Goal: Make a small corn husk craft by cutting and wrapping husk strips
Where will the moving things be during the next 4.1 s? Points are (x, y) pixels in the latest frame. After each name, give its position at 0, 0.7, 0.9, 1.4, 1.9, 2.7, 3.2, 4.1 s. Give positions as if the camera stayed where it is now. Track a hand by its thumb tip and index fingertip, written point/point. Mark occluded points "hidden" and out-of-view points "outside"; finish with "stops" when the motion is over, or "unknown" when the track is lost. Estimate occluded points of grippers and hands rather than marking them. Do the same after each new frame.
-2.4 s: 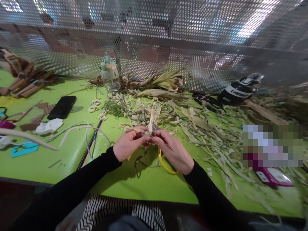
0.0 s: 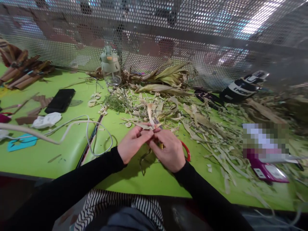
small woven corn husk piece: (153, 129) (152, 129) (152, 130) (152, 133) (151, 132) (156, 144) (156, 137) (157, 131)
left hand: (153, 129)/(152, 126) (153, 128)/(153, 128) (153, 131)/(154, 133) (154, 136)/(154, 135) (151, 134)/(153, 134) (157, 150)/(158, 152) (156, 135)/(161, 138) (158, 133)/(155, 130)
right hand: (151, 138)/(153, 142) (159, 131)/(155, 130) (158, 133)/(155, 137) (157, 136)/(156, 142) (157, 134)/(157, 138) (154, 134)/(155, 134) (168, 123)/(160, 126) (163, 131)/(161, 130)

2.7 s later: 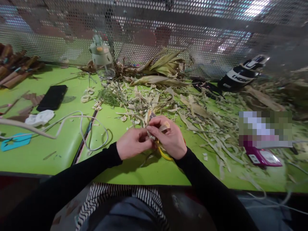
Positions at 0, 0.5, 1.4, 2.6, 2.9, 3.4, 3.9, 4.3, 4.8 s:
small woven corn husk piece: (151, 135) (151, 128) (151, 122) (147, 121) (145, 120) (147, 122) (143, 124) (146, 124) (144, 121)
left hand: (153, 141)/(153, 144) (151, 127)/(156, 129) (152, 124)/(150, 121) (147, 118)/(148, 126) (146, 118)/(144, 117) (149, 125)/(147, 120) (146, 119)/(142, 119) (149, 125)/(147, 122) (144, 120)/(143, 117)
right hand: (149, 126)/(150, 126) (162, 114)/(155, 117) (157, 122)/(155, 121) (153, 122)/(150, 124) (146, 128)/(147, 121) (150, 127)/(149, 128) (146, 131)/(142, 127) (149, 126)/(149, 128) (147, 129)/(149, 123)

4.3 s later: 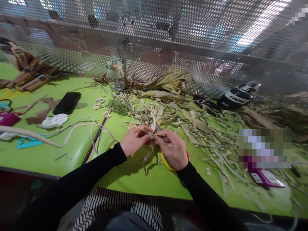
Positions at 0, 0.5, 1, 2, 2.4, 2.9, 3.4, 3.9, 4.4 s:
small woven corn husk piece: (153, 134) (151, 131) (152, 133) (154, 132) (153, 136) (154, 138) (158, 141) (152, 131) (151, 133)
left hand: (156, 136)/(153, 132) (151, 131)/(149, 127) (155, 133)/(151, 129) (156, 133)/(155, 131) (153, 137)/(155, 135) (158, 141)/(157, 137) (159, 145)/(158, 143) (152, 128)/(152, 124) (152, 131)/(152, 128)
right hand: (155, 136)/(155, 138) (153, 139)/(155, 134) (157, 137)/(153, 134) (173, 136)/(165, 138) (155, 138)/(155, 141) (158, 133)/(156, 133) (159, 133)/(160, 137) (154, 135)/(154, 141) (155, 138)/(156, 142)

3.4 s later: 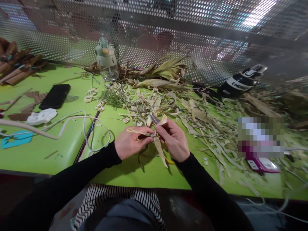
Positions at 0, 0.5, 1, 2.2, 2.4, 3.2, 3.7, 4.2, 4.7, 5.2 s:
small woven corn husk piece: (155, 133) (148, 123) (148, 125) (149, 124) (148, 125) (151, 125) (150, 126) (145, 118) (143, 121) (147, 124)
left hand: (156, 138)/(156, 136) (149, 120)/(148, 116) (149, 123)/(149, 120) (149, 122)/(153, 124) (150, 121)/(151, 123) (147, 124)/(149, 118) (153, 127)/(157, 120) (145, 116)/(146, 112) (147, 118)/(148, 118) (150, 122)/(147, 116)
right hand: (156, 125)/(157, 130) (151, 128)/(150, 134) (152, 131)/(153, 135) (165, 126)/(159, 124) (153, 134)/(146, 132) (157, 128)/(155, 126) (167, 122)/(168, 120) (152, 130)/(149, 126) (146, 133)/(142, 132) (149, 130)/(149, 129)

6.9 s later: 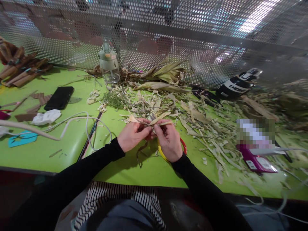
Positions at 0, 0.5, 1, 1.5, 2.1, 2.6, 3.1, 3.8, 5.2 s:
small woven corn husk piece: (151, 126) (148, 122) (151, 126) (153, 128) (152, 129) (152, 127) (152, 128) (156, 128) (152, 135)
left hand: (155, 127)/(152, 126) (144, 119)/(147, 118) (155, 128)/(152, 125) (155, 130)/(153, 130) (157, 133)/(155, 136) (156, 126)/(153, 132) (156, 127)/(153, 131) (161, 134)/(160, 139) (156, 139)/(154, 138)
right hand: (155, 126)/(156, 125) (159, 126)/(154, 121) (154, 129)/(151, 127) (155, 126)/(159, 126) (155, 128)/(157, 129) (156, 129)/(153, 128) (155, 130)/(150, 129) (155, 128)/(154, 125) (157, 133)/(153, 132)

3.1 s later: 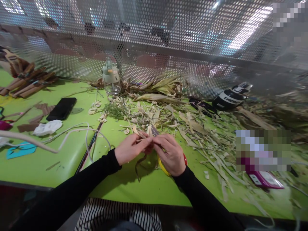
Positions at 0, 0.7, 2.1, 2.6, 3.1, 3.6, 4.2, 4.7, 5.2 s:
small woven corn husk piece: (151, 139) (154, 139) (150, 147) (152, 149) (153, 145) stops
left hand: (154, 138)/(151, 143) (159, 146)/(158, 150) (154, 151)/(153, 150) (161, 152)/(158, 147) (156, 141)/(153, 146) (155, 139)/(152, 146) (155, 139)/(152, 145) (159, 150)/(156, 146) (157, 148)/(157, 144)
right hand: (154, 141)/(149, 140) (154, 139)/(152, 137) (156, 145)/(152, 144) (155, 141)/(153, 140) (158, 142)/(157, 142) (158, 142)/(157, 142) (156, 141)/(157, 145) (159, 143)/(159, 148) (161, 144)/(156, 145)

